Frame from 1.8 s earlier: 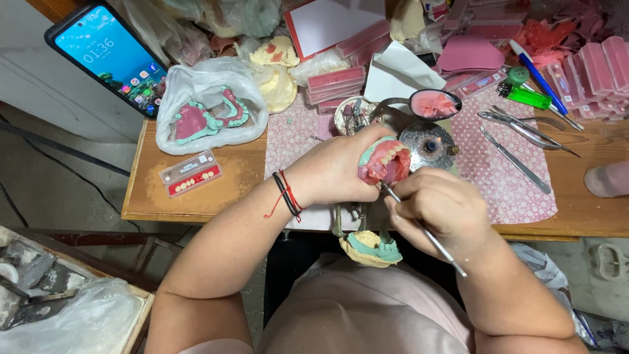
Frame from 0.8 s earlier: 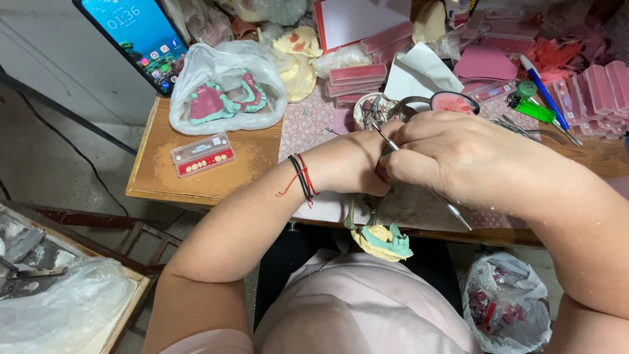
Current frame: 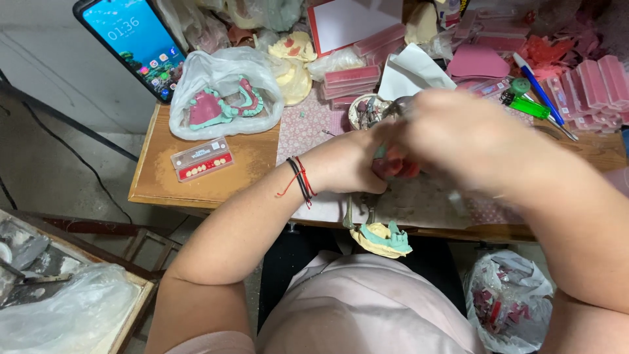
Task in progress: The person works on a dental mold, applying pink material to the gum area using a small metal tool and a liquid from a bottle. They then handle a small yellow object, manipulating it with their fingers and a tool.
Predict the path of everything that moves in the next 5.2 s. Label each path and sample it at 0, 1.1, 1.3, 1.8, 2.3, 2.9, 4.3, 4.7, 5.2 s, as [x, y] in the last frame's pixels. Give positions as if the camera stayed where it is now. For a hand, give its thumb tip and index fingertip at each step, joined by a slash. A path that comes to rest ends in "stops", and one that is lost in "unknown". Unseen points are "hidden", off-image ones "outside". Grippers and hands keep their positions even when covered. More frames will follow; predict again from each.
thin metal wax carver: [432, 157] [484, 87] [493, 94] [499, 97] [509, 90] [505, 165] [491, 176] stops
plastic torch bottle with pink liquid: [619, 179] [619, 179] [619, 179] [619, 179] [619, 179] [619, 179] [477, 201] [433, 204] [433, 203]
left hand: [374, 188]/[398, 154] [377, 185]/[401, 142] [377, 186]/[400, 140] [377, 188]/[400, 142] [377, 188]/[399, 142] [375, 194]/[393, 154] [385, 198]/[401, 141] stops
right hand: [413, 157]/[423, 148] [450, 94]/[480, 84] [460, 91]/[485, 84] [464, 87]/[493, 84] [464, 96]/[506, 84] [502, 170]/[512, 164] [454, 224]/[484, 189] [417, 225]/[437, 188] [417, 221]/[440, 185]

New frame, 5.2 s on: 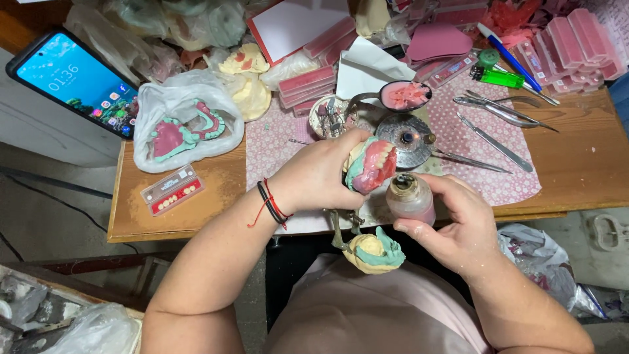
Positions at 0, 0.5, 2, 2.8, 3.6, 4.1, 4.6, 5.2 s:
plastic torch bottle with pink liquid: [410, 200] [407, 201] [612, 158] stops
flat steel scalpel: [496, 144] [496, 144] [496, 144] [498, 125] [400, 178] [395, 178] [391, 178] [389, 179]
right hand: [395, 221]/[413, 181] [392, 223]/[409, 180] outside [508, 147]/[503, 124] [384, 198]/[427, 196] [381, 195]/[420, 197] [380, 194]/[412, 199] [379, 195]/[409, 192]

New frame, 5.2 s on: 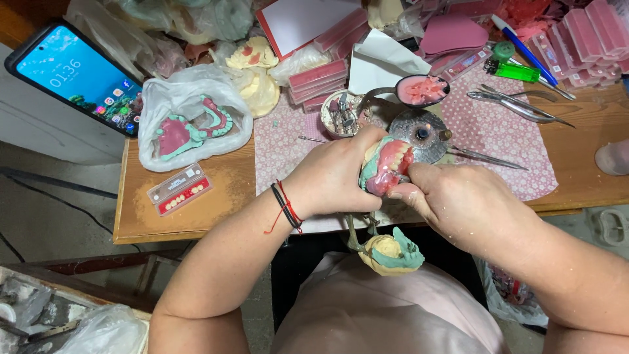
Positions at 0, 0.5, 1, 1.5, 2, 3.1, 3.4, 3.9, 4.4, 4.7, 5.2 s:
dental casts with pink wax denture on articulator: [387, 167] [387, 168] [387, 166] [388, 167] [380, 164] [373, 164] [386, 167] [391, 165] stops
plastic torch bottle with pink liquid: [613, 157] [613, 157] [613, 157] [613, 157] [613, 157] [613, 157] [613, 157] [613, 157] [613, 157] [613, 157] [485, 179]
flat steel scalpel: [403, 178] [402, 180] [402, 179] hidden hidden [616, 264] [594, 237] [555, 189] [514, 137] [530, 143] [530, 143]
left hand: [375, 202]/[384, 140] [375, 203]/[384, 142] [376, 200]/[383, 141] [374, 199]/[389, 139] [376, 198]/[391, 129] [377, 199]/[378, 139] [384, 201]/[384, 132] [383, 201]/[384, 136] [385, 199]/[388, 140] [383, 198]/[385, 139] [383, 198]/[383, 127]
right hand: [394, 195]/[424, 191] [394, 194]/[424, 191] [396, 192]/[422, 198] [396, 186]/[431, 211] [512, 202]/[540, 225] [624, 254]/[593, 251] [454, 210]/[459, 211] [536, 163]/[541, 143] [537, 131]/[530, 125] outside [461, 204]/[496, 172]

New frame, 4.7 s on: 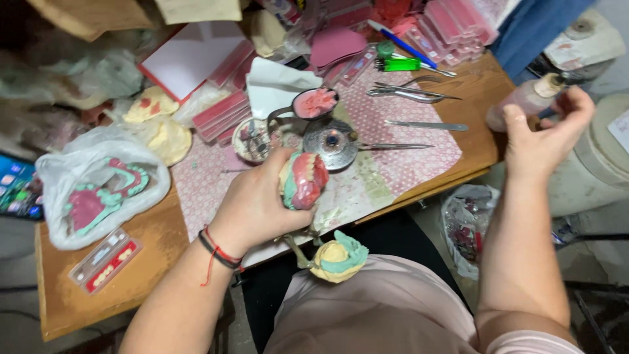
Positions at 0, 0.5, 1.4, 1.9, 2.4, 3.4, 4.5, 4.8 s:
plastic torch bottle with pink liquid: [524, 102] [402, 167] [384, 181] [507, 97] [493, 105] stops
flat steel scalpel: [429, 125] [429, 125] [429, 125] [429, 125] [416, 124] [333, 181] stops
right hand: [510, 110]/[570, 92] [385, 197]/[406, 160] [366, 210]/[380, 170] [488, 105]/[513, 85] [437, 129]/[424, 120] [329, 202]/[372, 195] [322, 202]/[363, 192] [325, 206]/[361, 191]

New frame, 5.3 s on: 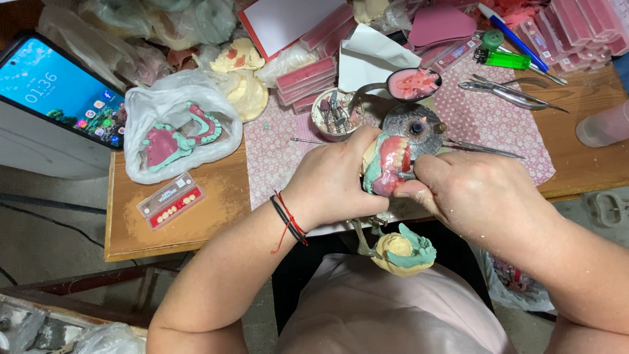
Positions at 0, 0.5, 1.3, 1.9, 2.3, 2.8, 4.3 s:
dental casts with pink wax denture on articulator: [387, 165] [386, 166] [382, 161] [381, 163] [380, 162] [382, 162] [348, 157]
flat steel scalpel: [408, 176] [406, 177] [408, 169] [401, 172] [400, 174] hidden outside
left hand: [386, 200]/[376, 145] [384, 201]/[376, 144] [379, 198]/[375, 136] [374, 198]/[374, 134] [375, 198]/[373, 135] [376, 199]/[375, 137] [358, 191]/[351, 128]
right hand: [400, 192]/[439, 186] [400, 192]/[443, 188] [394, 186]/[437, 184] [392, 188]/[422, 188] [392, 185]/[427, 188] [394, 188]/[421, 192] outside

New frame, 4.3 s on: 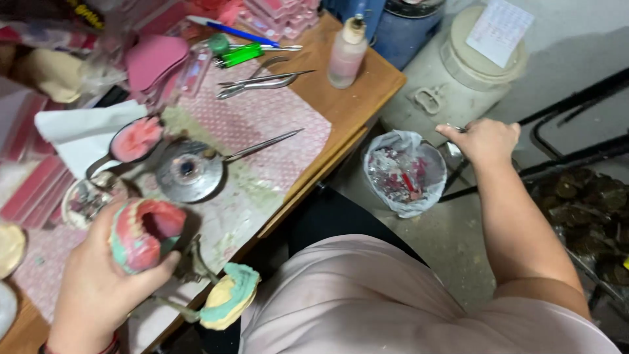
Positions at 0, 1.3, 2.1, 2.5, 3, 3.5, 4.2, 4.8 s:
dental casts with pink wax denture on articulator: [147, 236] [164, 234] [160, 227] [161, 228] [163, 229] [164, 230] [169, 225] [164, 228]
plastic torch bottle with pink liquid: [347, 54] [347, 54] [237, 214] [230, 220] [319, 92] [356, 56] stops
flat steel scalpel: [458, 130] [285, 131] [285, 131] [285, 131] [285, 131] [285, 131] [272, 132] [129, 254]
left hand: [178, 261]/[137, 204] [186, 263]/[154, 208] [183, 258]/[149, 202] [181, 262]/[148, 204] [182, 265]/[149, 195] [186, 262]/[154, 213] [184, 262]/[149, 198] [177, 266]/[149, 205]
right hand: [436, 126]/[468, 150] [350, 69]/[381, 74] [234, 252]/[217, 199] [222, 255]/[206, 207] [309, 115]/[323, 77] [357, 67]/[366, 60] [307, 127]/[303, 106] [186, 247]/[224, 217]

